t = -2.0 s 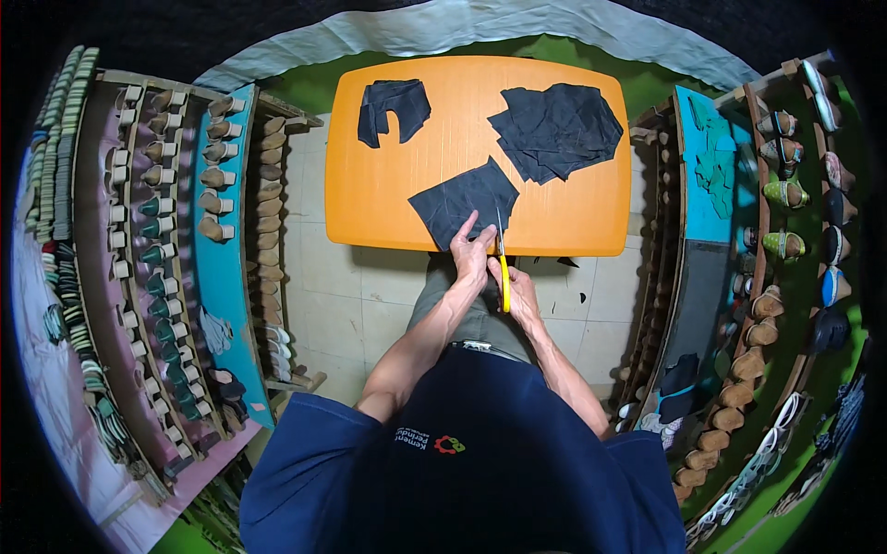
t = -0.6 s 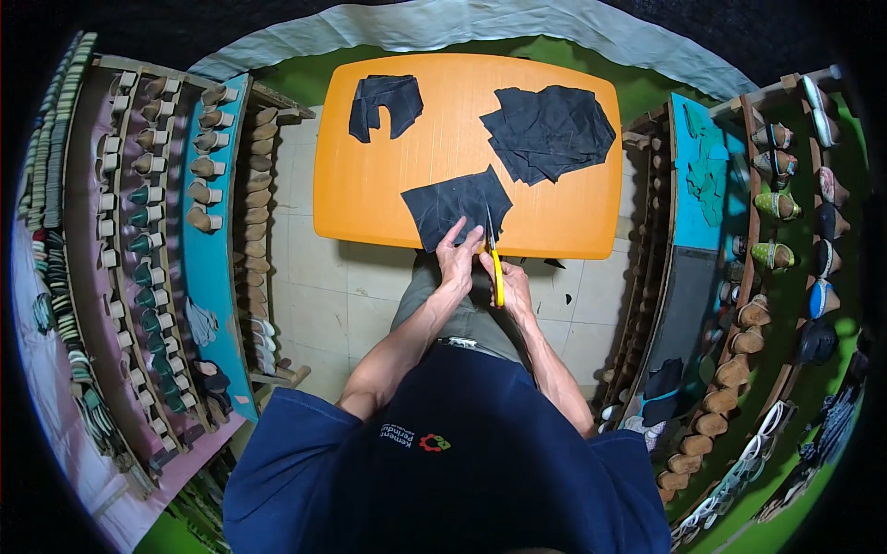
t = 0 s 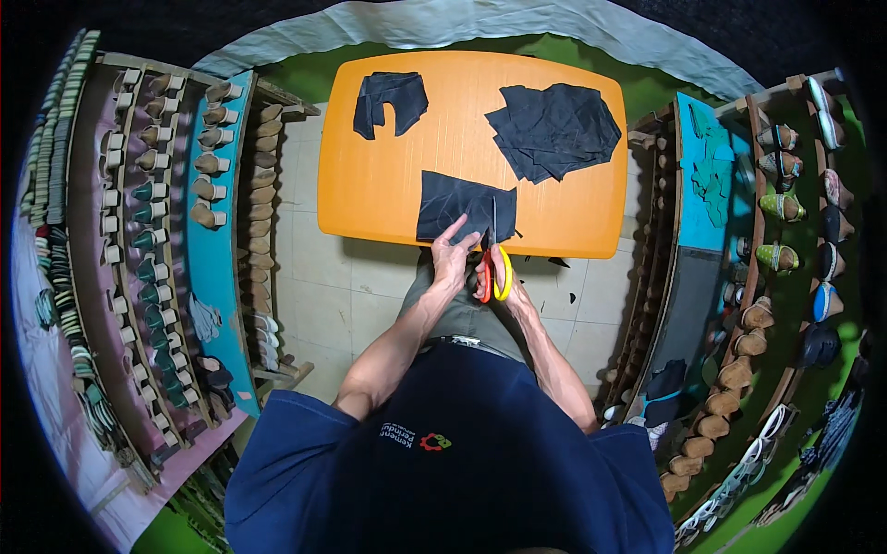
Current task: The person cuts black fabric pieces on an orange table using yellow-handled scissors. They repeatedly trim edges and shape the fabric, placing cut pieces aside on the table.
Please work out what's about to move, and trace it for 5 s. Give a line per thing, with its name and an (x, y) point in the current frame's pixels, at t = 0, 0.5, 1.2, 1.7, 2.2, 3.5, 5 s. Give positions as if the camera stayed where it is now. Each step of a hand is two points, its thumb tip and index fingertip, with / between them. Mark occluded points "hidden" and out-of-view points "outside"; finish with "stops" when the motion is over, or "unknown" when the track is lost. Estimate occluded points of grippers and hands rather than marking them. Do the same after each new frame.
large black fabric piece: (466, 211) (469, 211) (467, 206) (465, 203) (466, 203) (477, 202) (478, 178)
left hand: (478, 235)/(466, 214) (482, 237)/(470, 216) (473, 229)/(463, 210) (470, 228)/(462, 206) (472, 227)/(463, 208) (479, 226)/(468, 199) (479, 189)/(466, 161)
right hand: (497, 245)/(480, 271) (503, 244)/(482, 269) (503, 248)/(489, 279) (499, 251)/(497, 281) (497, 254)/(493, 283) (502, 242)/(486, 265) (485, 254)/(487, 265)

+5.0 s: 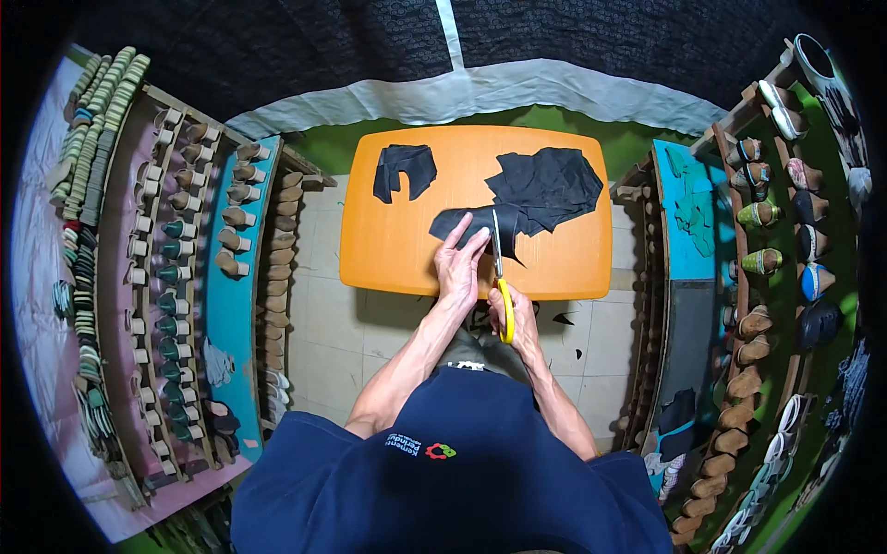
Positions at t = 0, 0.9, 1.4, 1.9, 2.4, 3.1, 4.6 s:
yellow-handled scissors: (500, 280) (502, 277) (503, 278) (501, 284) (504, 285) (501, 296) (503, 300)
large black fabric piece: (480, 227) (470, 214) (469, 215) (473, 223) (477, 228) (475, 246) (474, 251)
left hand: (481, 235)/(469, 214) (473, 231)/(468, 200) (467, 235)/(471, 204) (467, 240)/(471, 203) (472, 243)/(477, 208) (466, 258)/(478, 223) (462, 259)/(475, 235)
right hand: (488, 289)/(490, 302) (495, 282)/(499, 304) (493, 295)/(513, 309) (490, 300)/(515, 315) (494, 302)/(514, 314) (491, 310)/(511, 325) (499, 306)/(505, 323)

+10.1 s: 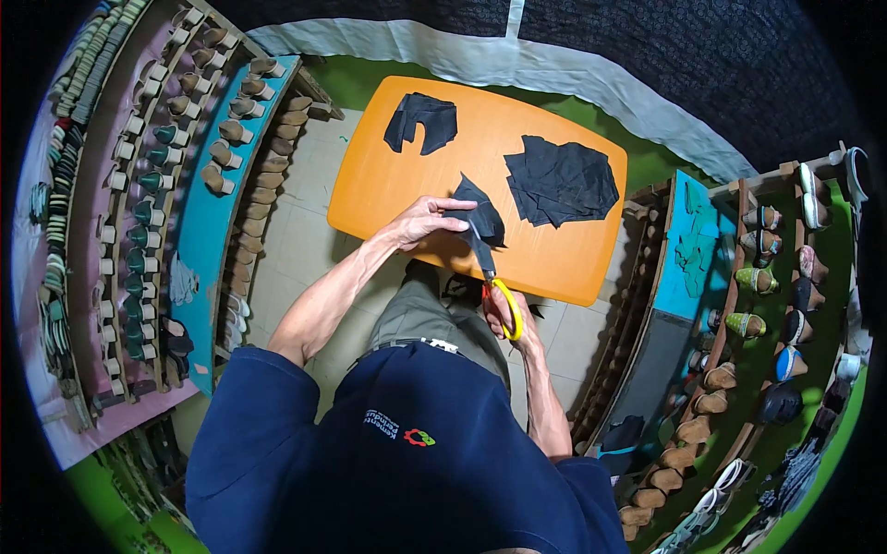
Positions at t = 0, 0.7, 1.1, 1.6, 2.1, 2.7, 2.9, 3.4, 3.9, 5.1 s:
large black fabric piece: (478, 217) (482, 220) (482, 218) (482, 209) (480, 210) (478, 224) (476, 226) (475, 231) (477, 243) (476, 245)
left hand: (464, 231)/(476, 207) (466, 237)/(483, 209) (466, 237)/(483, 211) (470, 234)/(483, 203) (471, 237)/(479, 204) (469, 245)/(476, 217) (469, 249)/(477, 218) (469, 251)/(474, 223) (472, 260)/(475, 231) (473, 259)/(472, 231)
right hand: (494, 285)/(489, 309) (495, 283)/(481, 304) (489, 282)/(485, 304) (496, 278)/(487, 303) (490, 281)/(490, 305) (487, 290)/(483, 314) (489, 288)/(480, 313) (482, 295)/(485, 319) (479, 292)/(480, 317) (474, 283)/(477, 310)

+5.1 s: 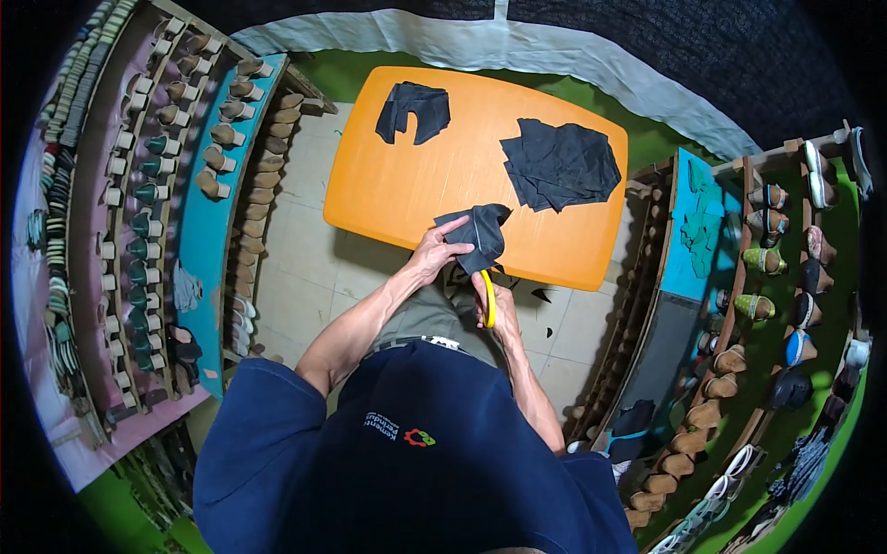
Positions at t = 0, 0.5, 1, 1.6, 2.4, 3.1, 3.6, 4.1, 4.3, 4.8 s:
yellow-handled scissors: (485, 277) (483, 260) (482, 242) (488, 245) (481, 249) (506, 263) (499, 257) (491, 267) stops
large black fabric piece: (475, 234) (474, 229) (473, 218) (415, 117) (415, 108) stops
small black fabric piece: hidden hidden hidden (486, 195) (469, 184) (479, 188) (475, 181) (471, 211) stops
left hand: (472, 249)/(470, 219) (469, 242)/(468, 212) (467, 232)/(468, 202) (429, 142)/(429, 127) (444, 169)/(457, 146) (485, 194)/(482, 172) (488, 198)/(482, 163) (479, 220)/(473, 198) stops
right hand: (475, 274)/(480, 300) (474, 256)/(473, 285) (474, 238)/(472, 265) (476, 255)/(488, 274) (473, 257)/(474, 278) (492, 271)/(492, 285) (489, 264)/(480, 271) (486, 270)/(472, 287) (488, 267)/(472, 288) (490, 263)/(475, 289)

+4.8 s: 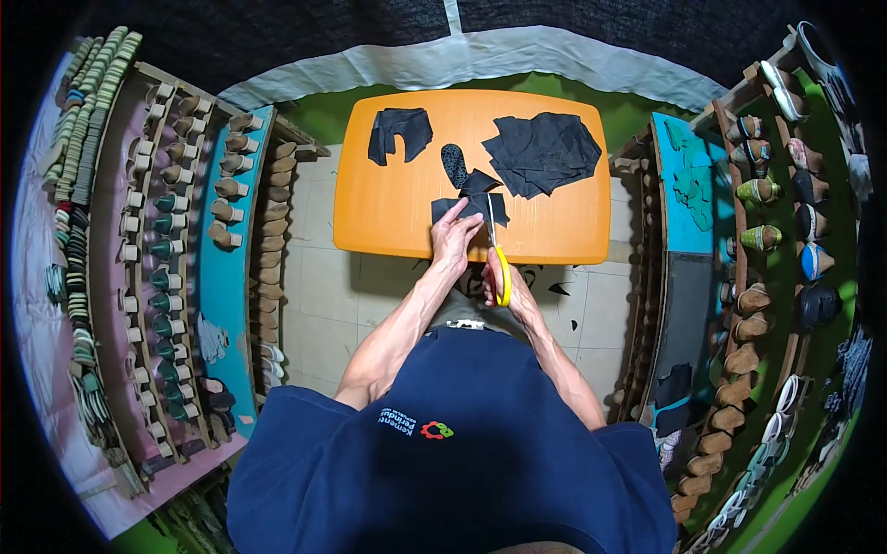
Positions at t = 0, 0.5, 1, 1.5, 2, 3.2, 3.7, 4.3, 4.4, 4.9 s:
yellow-handled scissors: (496, 251) (499, 249) (499, 250) (498, 247) (500, 241) (517, 192) (463, 157) (517, 190) (535, 220) (524, 235)
small black fabric piece: (470, 211) (469, 205) (469, 201) (469, 198) (470, 202) (474, 213) (408, 220) hidden hidden hidden
black fabric trimming: hidden hidden hidden hidden hidden hidden (427, 190) (491, 207) stops
left hand: (477, 217)/(467, 199) (474, 210)/(466, 191) (470, 211)/(466, 186) (476, 208)/(470, 185) (481, 211)/(473, 187) (472, 229)/(469, 197) (408, 207)/(417, 206) (428, 163)/(428, 153) (463, 190)/(468, 169) (478, 201)/(479, 190)
right hand: (492, 249)/(485, 279) (493, 248)/(496, 275) (493, 252)/(504, 280) (498, 248)/(492, 275) (499, 240)/(495, 269) (481, 213)/(500, 206) (437, 190)/(452, 179) (492, 198)/(509, 202) (510, 226)/(522, 236) (503, 238)/(511, 247)

